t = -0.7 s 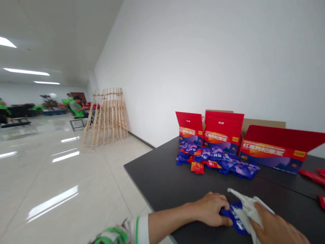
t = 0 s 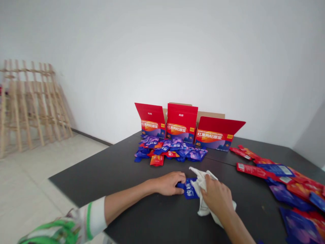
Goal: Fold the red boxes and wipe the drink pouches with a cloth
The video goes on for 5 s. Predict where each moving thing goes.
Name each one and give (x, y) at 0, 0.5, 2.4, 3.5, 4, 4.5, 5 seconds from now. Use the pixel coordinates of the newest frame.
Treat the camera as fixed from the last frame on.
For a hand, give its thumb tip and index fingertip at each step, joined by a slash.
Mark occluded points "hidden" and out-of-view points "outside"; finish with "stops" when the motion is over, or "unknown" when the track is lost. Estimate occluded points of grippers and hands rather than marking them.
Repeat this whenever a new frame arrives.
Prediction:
white cloth: (203, 190) (201, 188) (212, 192) (210, 204) (225, 192) (207, 186) (190, 191)
red drink pouch: (252, 170) (252, 170) (252, 170) (259, 166) (195, 177) (192, 194) (186, 199)
right hand: (203, 189)/(204, 182) (203, 187)/(204, 182) (213, 189)/(215, 183) (211, 191)/(213, 187) (225, 185)/(229, 185) (202, 191)/(204, 186) (195, 190)/(198, 183)

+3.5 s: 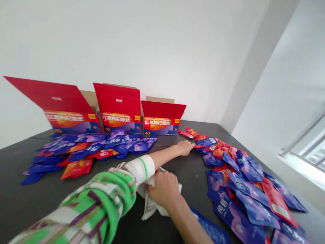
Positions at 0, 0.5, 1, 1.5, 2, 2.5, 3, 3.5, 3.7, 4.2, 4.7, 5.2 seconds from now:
white cloth: (149, 200) (166, 180) (146, 182) (124, 196) (124, 197) (160, 174) (149, 188) (143, 186) (130, 199) (142, 192) (141, 189) (124, 206)
red drink pouch: (196, 146) (129, 178) (124, 201) (115, 212) (116, 212) (128, 179) (124, 201) (125, 201) (117, 200) (124, 201) (126, 199) (146, 185)
left hand: (193, 151)/(195, 147) (130, 174)/(124, 178) (118, 203)/(111, 207) (116, 202)/(115, 203) (117, 202)/(117, 203) (107, 189)/(111, 192) (118, 214)/(122, 192) (120, 218)/(125, 195) (122, 216)/(126, 196) (121, 214)/(128, 191) (123, 213)/(129, 188) (126, 214)/(130, 188)
right hand: (150, 186)/(155, 179) (166, 173)/(171, 171) (139, 190)/(144, 182) (131, 192)/(136, 183) (130, 195)/(135, 184) (159, 168)/(164, 166) (147, 182)/(154, 175) (141, 191)/(146, 184) (133, 200)/(137, 189) (144, 190)/(149, 184) (137, 195)/(142, 185) (130, 202)/(136, 190)

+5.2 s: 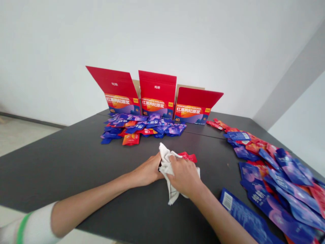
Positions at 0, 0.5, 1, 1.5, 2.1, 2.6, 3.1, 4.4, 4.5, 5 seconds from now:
white cloth: (169, 169) (178, 161) (173, 171) (183, 163) (180, 167) (190, 162) (190, 162) (209, 169) (211, 170) (185, 166)
red drink pouch: (186, 158) (171, 164) (183, 158) (172, 164) (170, 165) (159, 145) (135, 120) stops
red drink pouch: (214, 125) (214, 125) (214, 125) (214, 125) (214, 125) (214, 125) (214, 125) (219, 124) (220, 124) (202, 120)
left hand: (173, 174)/(173, 157) (173, 173)/(173, 151) (174, 174)/(173, 147) (173, 173)/(172, 147) (171, 172)/(171, 146) (148, 140)/(154, 140) (128, 127)/(134, 121) (219, 127)/(218, 123) (218, 127)/(218, 124) (199, 124)/(199, 123)
right hand: (173, 168)/(176, 160) (178, 166)/(179, 159) (177, 168)/(179, 161) (181, 166)/(183, 159) (182, 167)/(184, 161) (192, 157)/(195, 155) (192, 158)/(193, 154) unknown

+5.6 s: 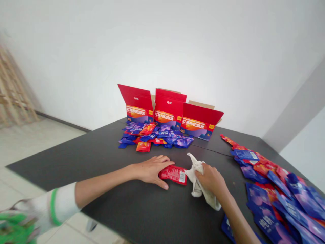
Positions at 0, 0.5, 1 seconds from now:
white cloth: (196, 178) (188, 177) (180, 188)
left hand: (167, 191)/(177, 164) (174, 188)/(179, 174) (174, 188)/(178, 178)
right hand: (198, 171)/(201, 169) (186, 176)/(189, 173) (183, 183)/(184, 178)

